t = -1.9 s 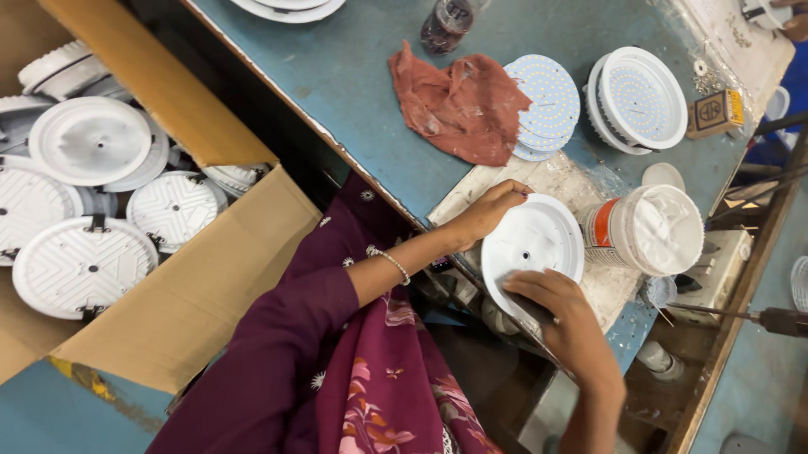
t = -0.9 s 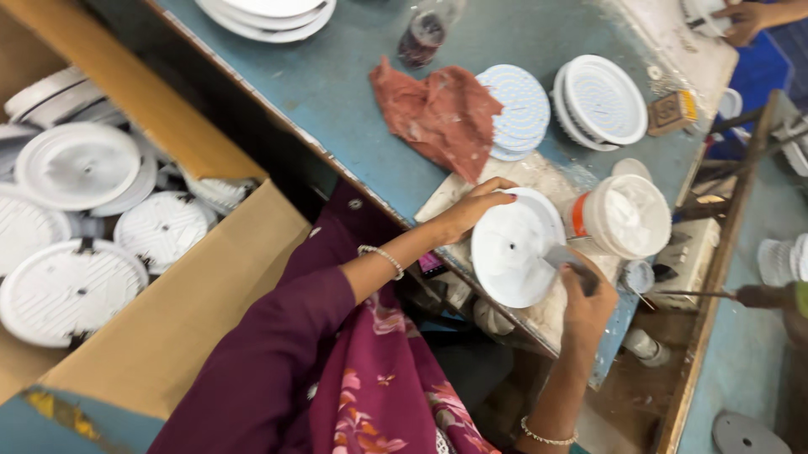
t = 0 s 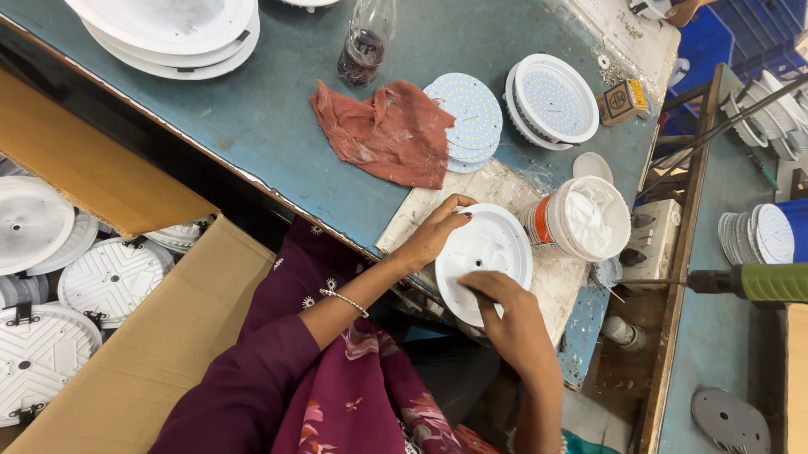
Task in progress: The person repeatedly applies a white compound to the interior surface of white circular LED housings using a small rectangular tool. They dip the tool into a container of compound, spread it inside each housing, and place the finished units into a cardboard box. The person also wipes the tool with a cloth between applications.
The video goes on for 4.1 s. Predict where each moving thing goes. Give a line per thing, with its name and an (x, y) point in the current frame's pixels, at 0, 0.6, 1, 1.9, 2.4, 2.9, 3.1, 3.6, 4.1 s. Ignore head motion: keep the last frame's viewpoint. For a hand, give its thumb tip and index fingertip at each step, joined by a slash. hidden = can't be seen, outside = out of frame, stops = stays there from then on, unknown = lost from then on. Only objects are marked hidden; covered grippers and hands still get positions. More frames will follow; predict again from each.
small rectangular metal scraper: (486, 298) (514, 251) (543, 284) (565, 302) (524, 262) (605, 240) (634, 232) (602, 203) (606, 224)
white round LED housing: (482, 262) (484, 263) (498, 273) stops
round LED circuit board: (462, 113) (462, 113) (462, 113) (513, 157) (495, 263) (481, 251) (478, 251) (474, 249) (476, 239)
left hand: (467, 218)/(476, 211) (465, 218)/(476, 212) (476, 194)/(477, 173) (527, 120)/(547, 128) (470, 231)/(518, 243) (467, 214)/(512, 227) (463, 215)/(508, 224) (456, 212)/(504, 219) (459, 202)/(504, 210)
right hand: (481, 301)/(463, 279) (512, 254)/(507, 235) (535, 283)/(533, 273) (581, 313)/(569, 290) (512, 290)/(537, 249) (524, 307)/(526, 282) (632, 236)/(654, 224) (599, 200)/(619, 190) (608, 218)/(624, 216)

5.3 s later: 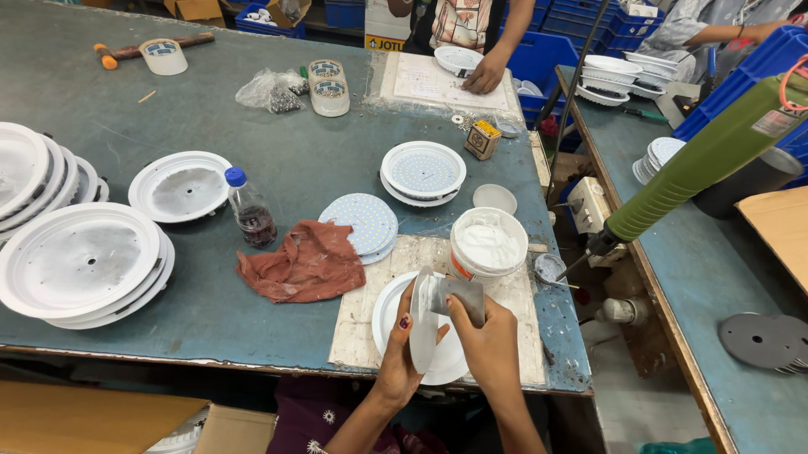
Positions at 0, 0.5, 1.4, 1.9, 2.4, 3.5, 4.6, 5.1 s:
small rectangular metal scraper: (456, 300) (458, 297) (443, 352) (460, 326) (482, 340) (543, 319) (540, 317) (527, 320)
white round LED housing: (422, 328) (422, 328) (422, 328) (422, 328) (422, 328) (422, 328) (392, 303) (402, 165)
round LED circuit board: (423, 320) (429, 322) (430, 317) (432, 319) (425, 306) (412, 296) (389, 308) (399, 164)
left hand: (402, 315)/(416, 281) (403, 311)/(426, 290) (397, 287)/(440, 287) (397, 286)/(439, 284) (391, 289)/(433, 278) (401, 294)/(422, 262) (347, 291)/(353, 277) (377, 172)/(365, 168)
right hand: (450, 302)/(447, 297) (450, 301)/(449, 276) (444, 345)/(433, 328) (468, 325)/(455, 302) (469, 340)/(471, 326) (541, 322)/(539, 313) (539, 318)/(538, 310) (524, 321)/(519, 318)

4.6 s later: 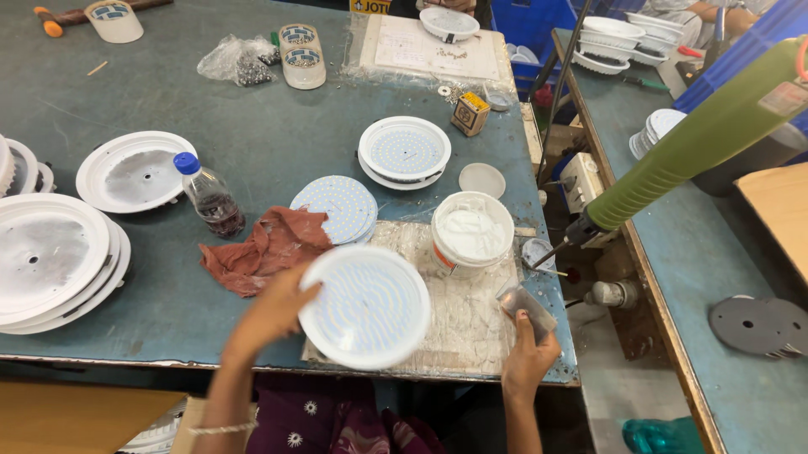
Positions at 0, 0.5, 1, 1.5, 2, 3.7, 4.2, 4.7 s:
small rectangular metal scraper: (526, 311) (513, 314) (516, 312) (520, 312) (521, 310) hidden hidden (509, 314)
white round LED housing: (365, 306) (379, 149) (383, 155) (396, 131) (396, 85) stops
round LED circuit board: (366, 306) (378, 147) (377, 153) (391, 130) (393, 85) hidden (394, 88) (394, 88)
stack of white housings with LED boards: (404, 151) (404, 151) (425, 184) (439, 157) (421, 106) (400, 113) stops
left hand: (322, 287)/(328, 271) (357, 155)/(345, 151) (364, 165)/(366, 162) (386, 147)/(393, 144) (402, 122)/(365, 92) outside outside outside
right hand: (525, 313)/(524, 305) (509, 316)/(505, 312) (515, 313)/(509, 308) stops

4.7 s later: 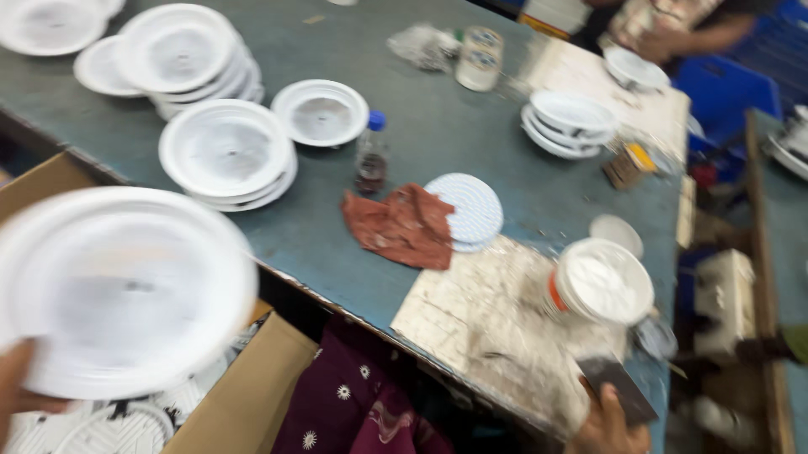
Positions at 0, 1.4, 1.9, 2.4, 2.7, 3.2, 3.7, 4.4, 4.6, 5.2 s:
small rectangular metal scraper: (616, 388) (590, 375) (590, 382) (606, 390) (591, 387) (580, 373) (576, 374) (630, 281) (611, 294) (617, 280)
white round LED housing: (124, 293) (505, 345) (503, 349) (502, 349) (494, 353) (491, 353) (490, 354) (501, 337) stops
left hand: (80, 300)/(46, 252) (479, 284)/(494, 290) (480, 289)/(507, 291) (485, 301)/(504, 292) (513, 332)/(509, 285) (539, 386)/(553, 344) (471, 309)/(461, 302) (482, 296)/(481, 290) stops
right hand: (603, 385)/(613, 371) (591, 385)/(592, 363) (597, 391)/(593, 372) (613, 403)/(618, 386) (598, 398)/(603, 379) (583, 387)/(579, 367) (581, 388)/(577, 366) (640, 288)/(641, 274) (619, 296)/(613, 282) (617, 282)/(615, 256)

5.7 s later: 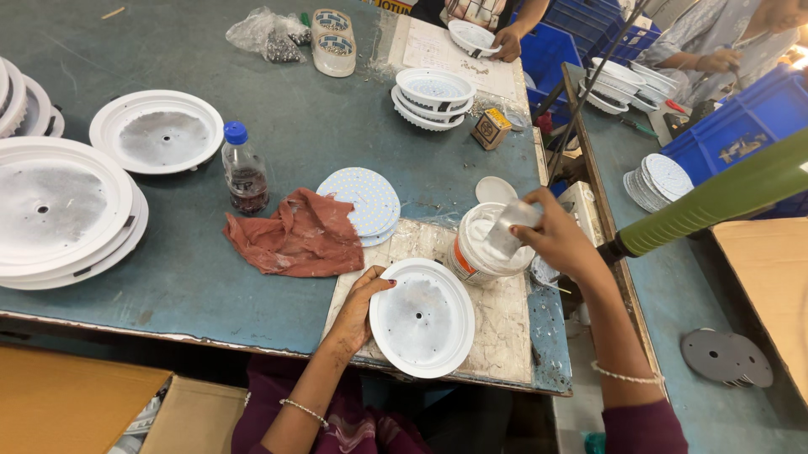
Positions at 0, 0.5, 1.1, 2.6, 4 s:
small rectangular metal scraper: (513, 227) (489, 287) (434, 314) (418, 354) (436, 311)
right hand: (510, 230)/(524, 203) (494, 302)/(488, 276) (442, 353)/(431, 321) (446, 364)/(404, 349) (442, 320)/(438, 299)

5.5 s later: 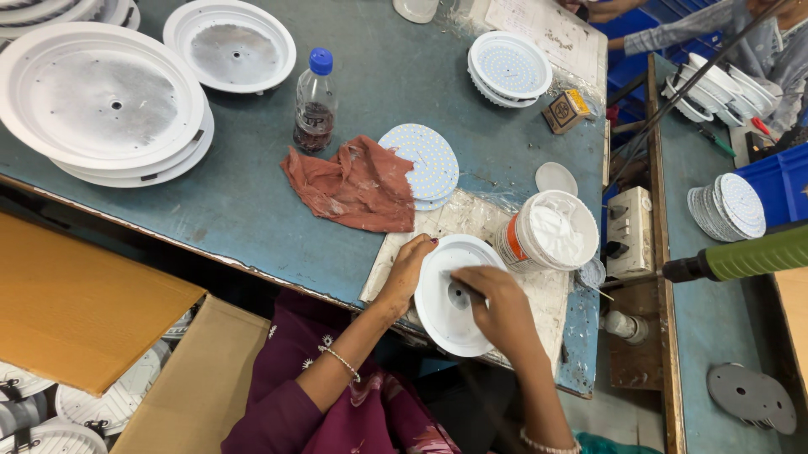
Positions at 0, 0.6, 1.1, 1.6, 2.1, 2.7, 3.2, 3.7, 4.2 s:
small rectangular metal scraper: (467, 289) (483, 283) (491, 317) (452, 293) (511, 338) (481, 298) (457, 272) (522, 301) (519, 298)
left hand: (434, 242)/(433, 257) (435, 242)/(433, 256) (435, 240)/(437, 253) (434, 240)/(435, 253) (436, 240)/(435, 255) (435, 239)/(437, 253) (436, 238)/(435, 253) (430, 232)/(432, 240) (406, 349)/(409, 350)
right hand: (475, 295)/(456, 273) (491, 290)/(477, 271) (496, 323)/(489, 305) (458, 309)/(452, 295) (517, 343)/(489, 324) (493, 311)/(481, 285) (465, 286)/(457, 262) (513, 304)/(515, 292) (513, 302)/(515, 291)

